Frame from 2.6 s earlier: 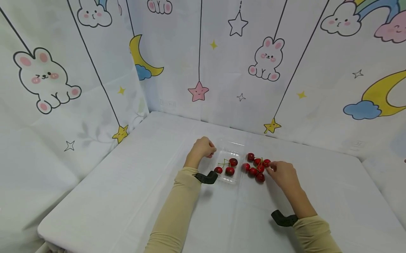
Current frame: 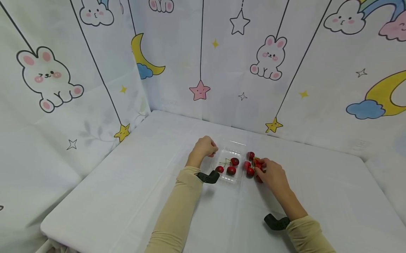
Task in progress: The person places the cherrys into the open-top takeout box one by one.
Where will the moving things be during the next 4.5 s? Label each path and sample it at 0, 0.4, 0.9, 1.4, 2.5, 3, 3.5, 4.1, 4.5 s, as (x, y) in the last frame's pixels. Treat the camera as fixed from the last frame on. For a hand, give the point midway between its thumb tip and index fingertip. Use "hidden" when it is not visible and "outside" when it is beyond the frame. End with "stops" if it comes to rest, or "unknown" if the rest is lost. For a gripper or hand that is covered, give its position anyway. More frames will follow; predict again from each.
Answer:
red cherry: (259, 179) (259, 179) (259, 179) (255, 181) (259, 169) (257, 164) (247, 165) (242, 167) (240, 168)
right hand: (259, 167) (260, 171) (256, 178) (255, 181) (256, 169) (254, 165) (248, 166) (244, 168) (242, 168)

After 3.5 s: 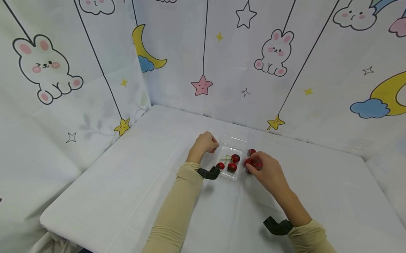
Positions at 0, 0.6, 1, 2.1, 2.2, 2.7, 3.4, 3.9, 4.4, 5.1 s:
red cherry: (250, 163) (245, 165) (243, 165) (239, 167) (239, 167) (239, 168) (234, 168) stops
right hand: (251, 163) (247, 165) (244, 166) (240, 170) (240, 169) (241, 169) (241, 167) (257, 157) (258, 163) (257, 167)

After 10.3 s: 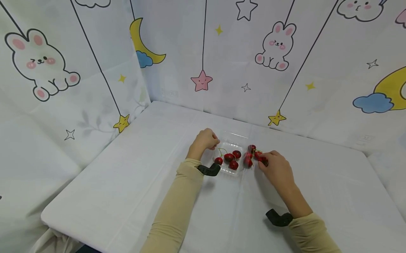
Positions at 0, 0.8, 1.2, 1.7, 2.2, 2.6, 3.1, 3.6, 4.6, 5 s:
pair of red cherries: (263, 160) (262, 155) (253, 157) (247, 159) (243, 161) (239, 161) (238, 159) (237, 162) stops
right hand: (262, 161) (261, 155) (252, 156) (245, 160) (241, 163) (239, 164) (238, 164) (239, 167) (251, 162) (250, 164)

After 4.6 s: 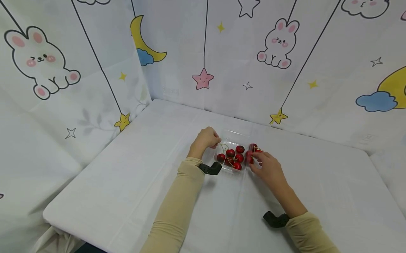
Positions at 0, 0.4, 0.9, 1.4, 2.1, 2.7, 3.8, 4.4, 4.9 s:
pair of red cherries: (255, 156) (255, 156) (256, 156) (257, 157) (256, 157) (259, 154) (250, 150) (242, 155) (241, 155)
right hand: (253, 161) (251, 163) (253, 163) (252, 164) (254, 162) (258, 158) (250, 156) (242, 161) (240, 162)

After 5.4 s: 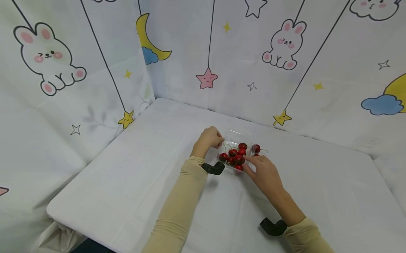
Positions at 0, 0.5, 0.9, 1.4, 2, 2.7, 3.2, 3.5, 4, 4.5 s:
red cherry: (256, 156) (256, 156) (256, 156) (256, 156) (257, 158) (258, 157) (261, 153) (262, 151) (259, 150) (253, 151)
right hand: (245, 162) (247, 161) (260, 153) (263, 156) (258, 159) (260, 158) (263, 154) (264, 152) (261, 150) (255, 152)

